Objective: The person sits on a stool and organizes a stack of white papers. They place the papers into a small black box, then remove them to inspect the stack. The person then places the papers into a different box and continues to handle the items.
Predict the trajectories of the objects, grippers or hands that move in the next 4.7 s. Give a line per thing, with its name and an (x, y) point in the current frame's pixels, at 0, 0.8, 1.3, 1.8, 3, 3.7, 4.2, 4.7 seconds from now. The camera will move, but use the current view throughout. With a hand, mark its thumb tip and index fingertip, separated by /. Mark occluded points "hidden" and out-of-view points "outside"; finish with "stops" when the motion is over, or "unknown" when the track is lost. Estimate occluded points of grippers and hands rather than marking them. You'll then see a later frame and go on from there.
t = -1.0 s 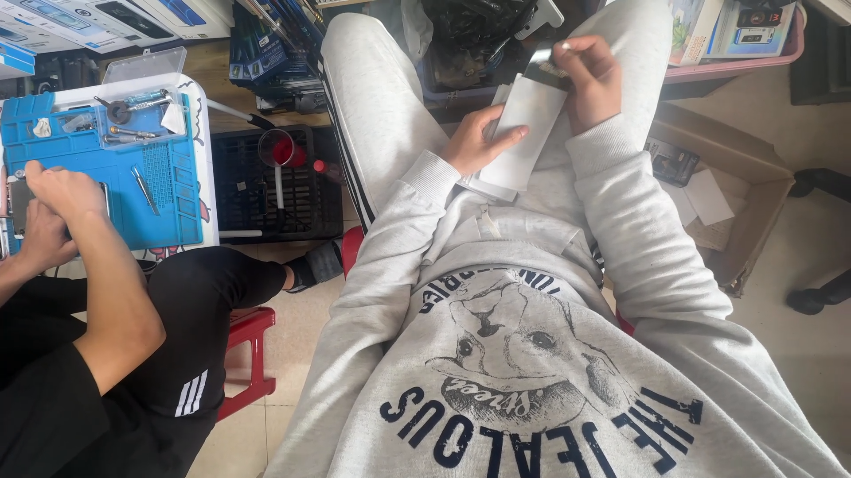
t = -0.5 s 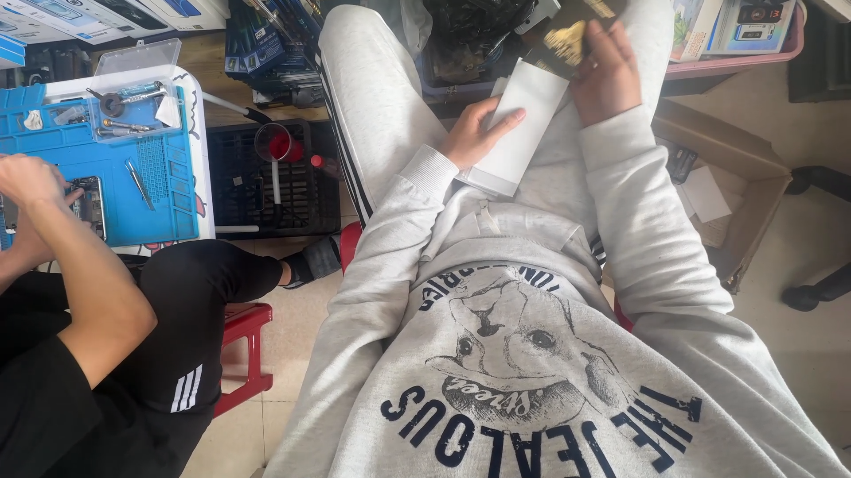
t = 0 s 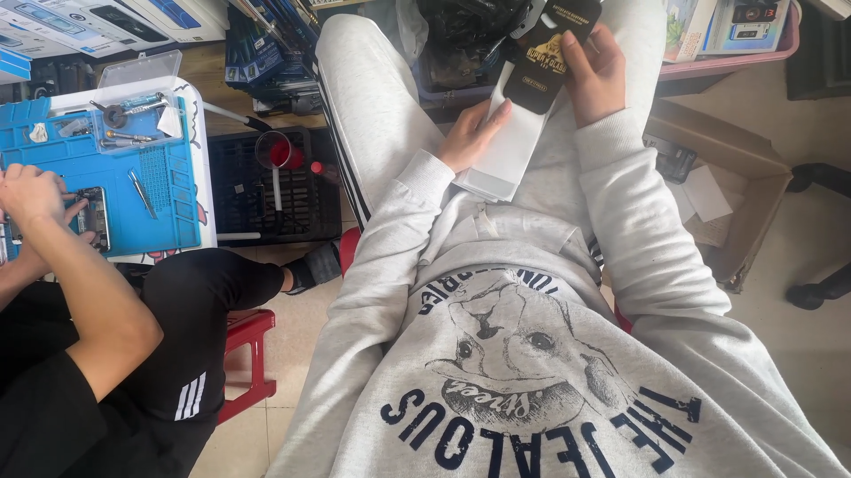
stack of white paper sleeves: (508, 135) (497, 124) (506, 131) (501, 130) (503, 135) (494, 122) (502, 132) (495, 122)
black screen protector with gold logo: (549, 50) (509, 42) (527, 55) (518, 50) (535, 57) (500, 35) (522, 53) (501, 39)
left hand: (508, 102)/(517, 118) (497, 90)/(507, 88) (509, 105)/(516, 102) (506, 100)/(515, 96) (511, 110)/(514, 120) (490, 89)/(499, 80) (504, 102)/(514, 100) (491, 90)/(501, 88)
right hand: (568, 34)/(569, 26) (521, 76)/(508, 46) (551, 47)/(527, 47) (528, 68)/(510, 46) (531, 62)/(511, 53) (519, 73)/(493, 80) (551, 44)/outside (534, 57)/(503, 77)

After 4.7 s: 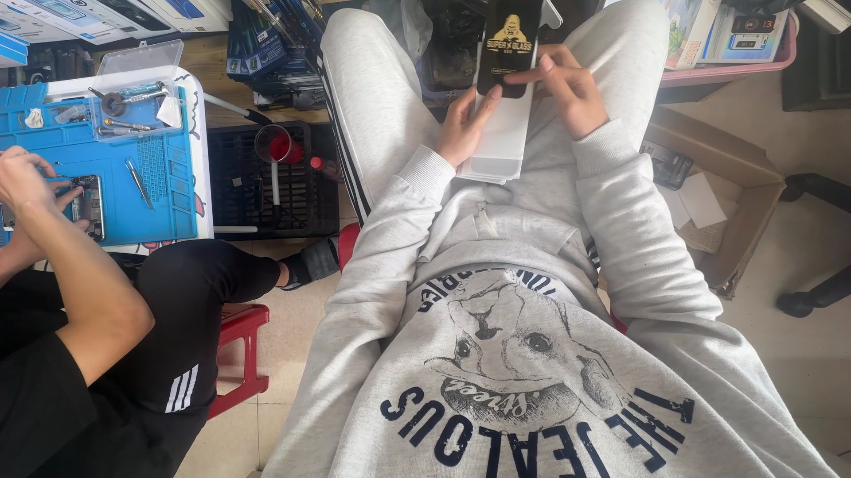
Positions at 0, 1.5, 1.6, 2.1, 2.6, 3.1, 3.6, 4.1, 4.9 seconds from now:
black screen protector with gold logo: (509, 40) (546, 70) (542, 68) (511, 43) (525, 54) (515, 43) (541, 47) (585, 12) (538, 46)
left hand: (497, 90)/(507, 89) (518, 113)/(511, 130) (515, 110)/(514, 123) (498, 90)/(506, 92) (506, 99)/(517, 95) (502, 92)/(508, 98) (512, 96)/(519, 101) (516, 111)/(519, 106) (514, 105)/(517, 108)
right hand: (542, 59)/(510, 78) (577, 32)/outside (565, 39)/outside (533, 68)/(504, 73) (548, 54)/(546, 15) (543, 59)/(558, 40) (547, 57)/(557, 62) (577, 38)/(598, 37) (538, 67)/(547, 63)

